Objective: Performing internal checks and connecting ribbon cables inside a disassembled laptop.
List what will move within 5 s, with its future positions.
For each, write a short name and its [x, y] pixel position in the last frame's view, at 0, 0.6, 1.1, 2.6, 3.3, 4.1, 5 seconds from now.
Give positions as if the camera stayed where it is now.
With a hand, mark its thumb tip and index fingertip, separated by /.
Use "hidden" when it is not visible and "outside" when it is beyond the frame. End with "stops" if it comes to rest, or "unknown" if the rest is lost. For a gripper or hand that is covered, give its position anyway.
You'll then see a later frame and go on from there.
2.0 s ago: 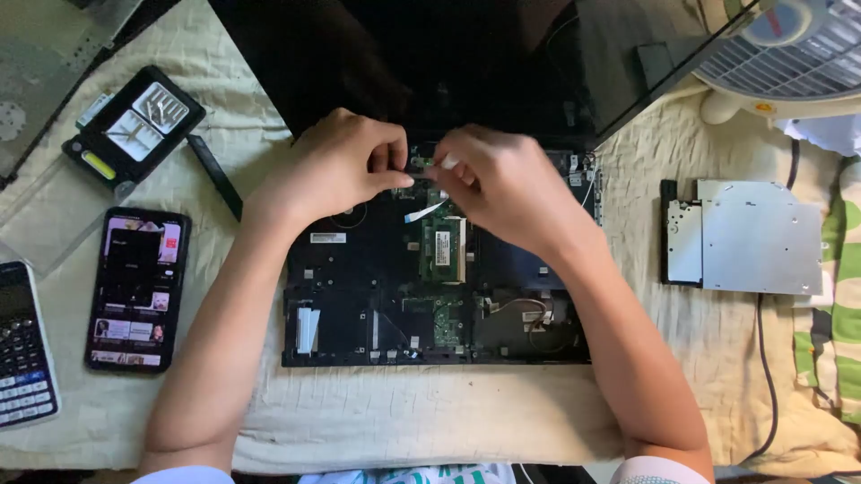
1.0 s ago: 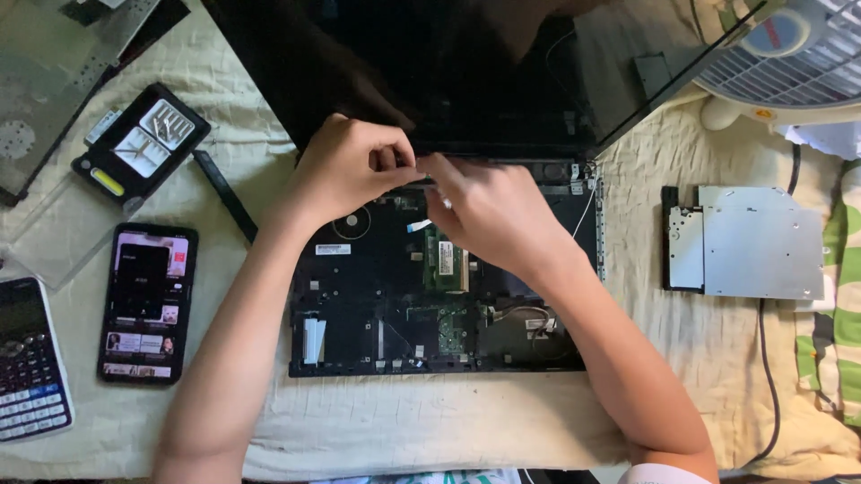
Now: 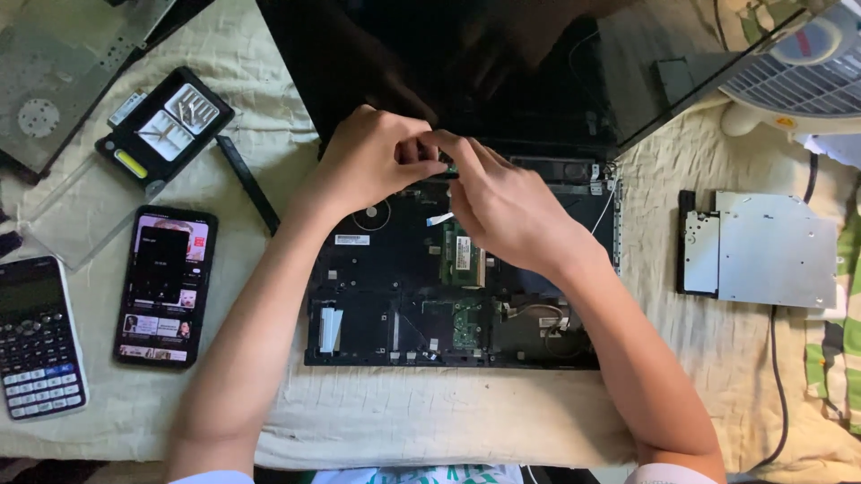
small precision screwdriver with silver cap: hidden hidden hidden [465, 160] [444, 200] [377, 271] [354, 222]
right hand: [458, 171]/[428, 138] [455, 175]/[435, 153] [457, 169]/[446, 156] [451, 159]/[455, 162] [416, 196]/[422, 195] [350, 278]/[356, 275] [347, 242]/[369, 248]

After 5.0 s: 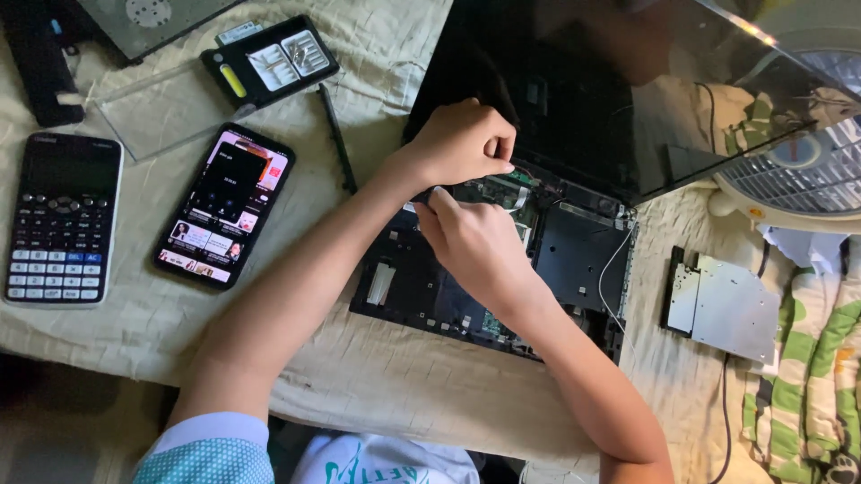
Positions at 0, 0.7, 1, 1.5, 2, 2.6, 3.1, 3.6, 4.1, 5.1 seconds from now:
left hand: [506, 167]/[504, 163] [508, 167]/[498, 165] [524, 179]/[513, 169] [511, 169]/[527, 152] [507, 170]/[528, 156] stops
right hand: [425, 209]/[437, 220] [417, 222]/[412, 217] [429, 225]/[417, 230] [407, 229]/[408, 222] [409, 221]/[388, 209] [416, 216]/[416, 208] [414, 210]/[421, 209] [404, 218]/[428, 212] [410, 215]/[417, 204] [419, 215]/[413, 206]

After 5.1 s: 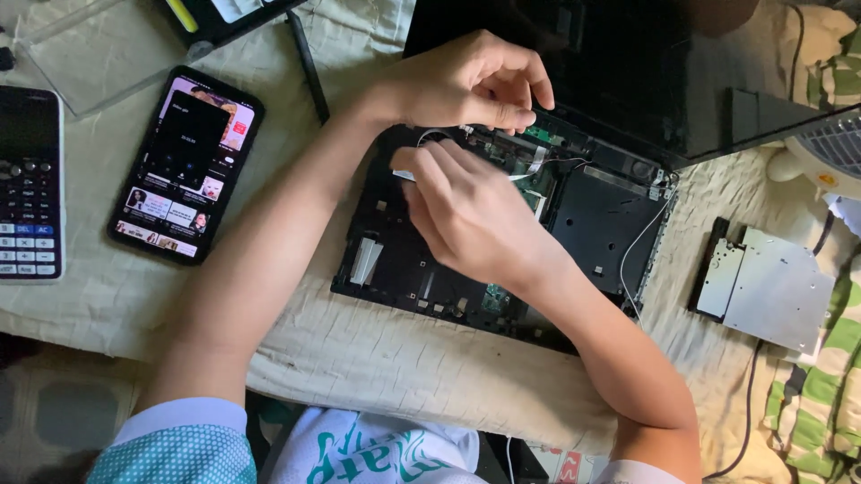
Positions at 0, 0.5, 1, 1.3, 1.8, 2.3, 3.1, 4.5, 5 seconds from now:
small precision screwdriver with silver cap: [434, 151] [434, 151] [430, 150] [434, 151] hidden hidden hidden [402, 208] hidden
left hand: [531, 126]/[544, 113] [532, 126]/[545, 113] [530, 126]/[544, 113] [530, 126]/[544, 113] [530, 125]/[545, 114] [531, 126]/[546, 115] [536, 125]/[543, 114] [539, 129]/[545, 115] [542, 109]/[545, 117]
right hand: [408, 185]/[400, 173] [409, 185]/[401, 179] [416, 191]/[395, 182] [415, 194]/[398, 184] [402, 190]/[413, 191] [417, 180]/[404, 170] [405, 184]/[418, 170] [397, 211]/[401, 209] [401, 232]/[388, 222]

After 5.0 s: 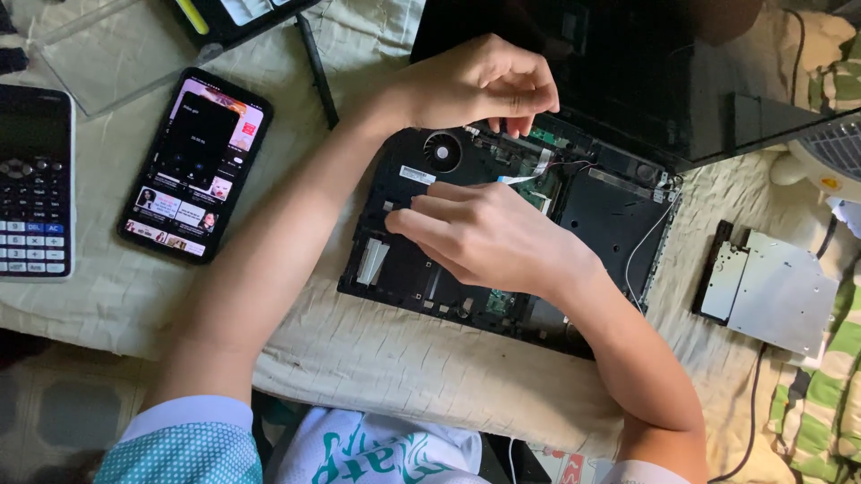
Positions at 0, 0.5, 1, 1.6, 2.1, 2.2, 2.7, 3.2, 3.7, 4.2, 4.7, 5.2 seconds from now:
left hand: [548, 111]/[551, 118] [549, 105]/[549, 119] [534, 94]/[547, 114] [533, 96]/[548, 116] [534, 104]/[548, 116] [537, 102]/[547, 117] [536, 111]/[547, 116] stops
right hand: [408, 231]/[395, 221] [401, 214]/[383, 203] [415, 221]/[379, 192] [394, 216]/[395, 219] [397, 218]/[409, 191] [404, 211]/[406, 197] [401, 216]/[395, 212] [409, 219]/[393, 207] [398, 215]/[408, 202] [409, 216]/[383, 204] [396, 214]/[403, 199] [409, 218]/[402, 214]

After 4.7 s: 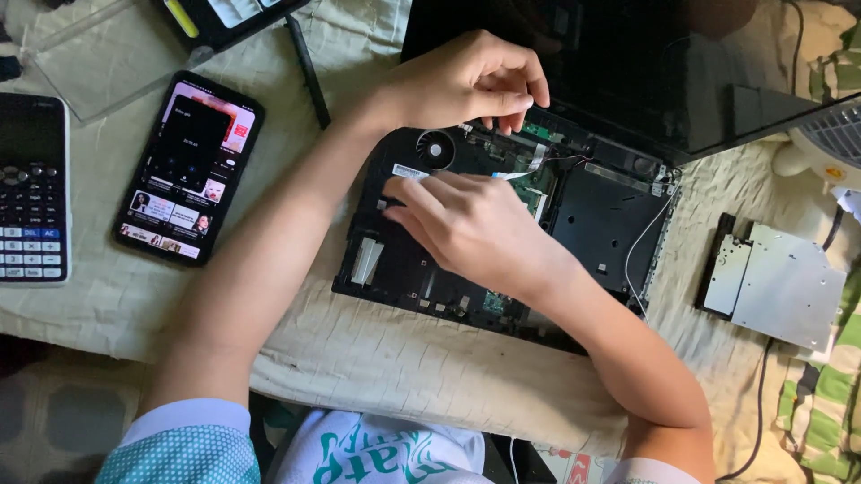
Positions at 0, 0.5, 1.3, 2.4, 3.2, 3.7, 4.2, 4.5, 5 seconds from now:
small precision screwdriver with silver cap: [394, 202] hidden hidden hidden [403, 218] [397, 205] [414, 208] [452, 220] hidden
right hand: [387, 212]/[394, 196] [401, 215]/[394, 211] [393, 213]/[383, 210] [398, 214]/[377, 209] [387, 203]/[439, 212] [387, 210]/[396, 203] [415, 214]/[397, 197] [449, 219]/[444, 215] [431, 235]/[452, 237]

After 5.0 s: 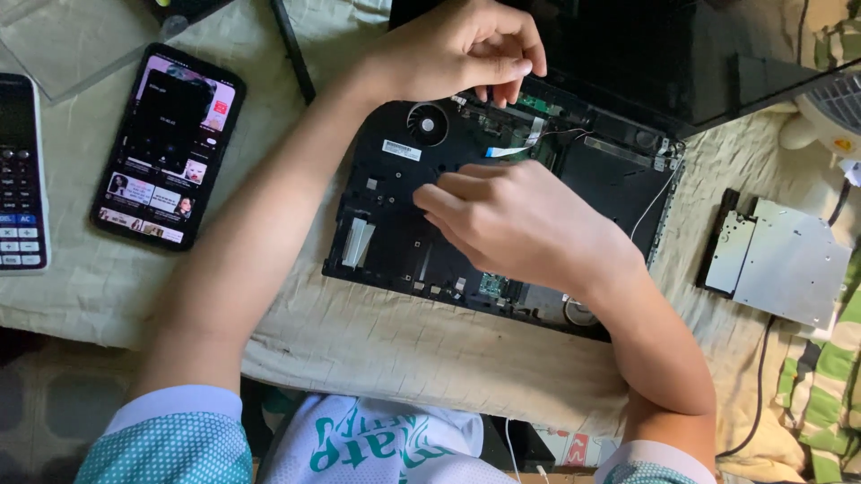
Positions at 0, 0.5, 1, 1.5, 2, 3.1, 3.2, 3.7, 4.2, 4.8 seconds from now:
right hand: [425, 213]/[446, 214] [425, 196]/[447, 209] [433, 202]/[445, 191] [433, 200]/[446, 201] [443, 202]/[420, 193] [427, 202]/[432, 185] [422, 202]/[457, 195] [463, 221]/[414, 202] [451, 223]/[417, 202] [444, 197]/[446, 211]

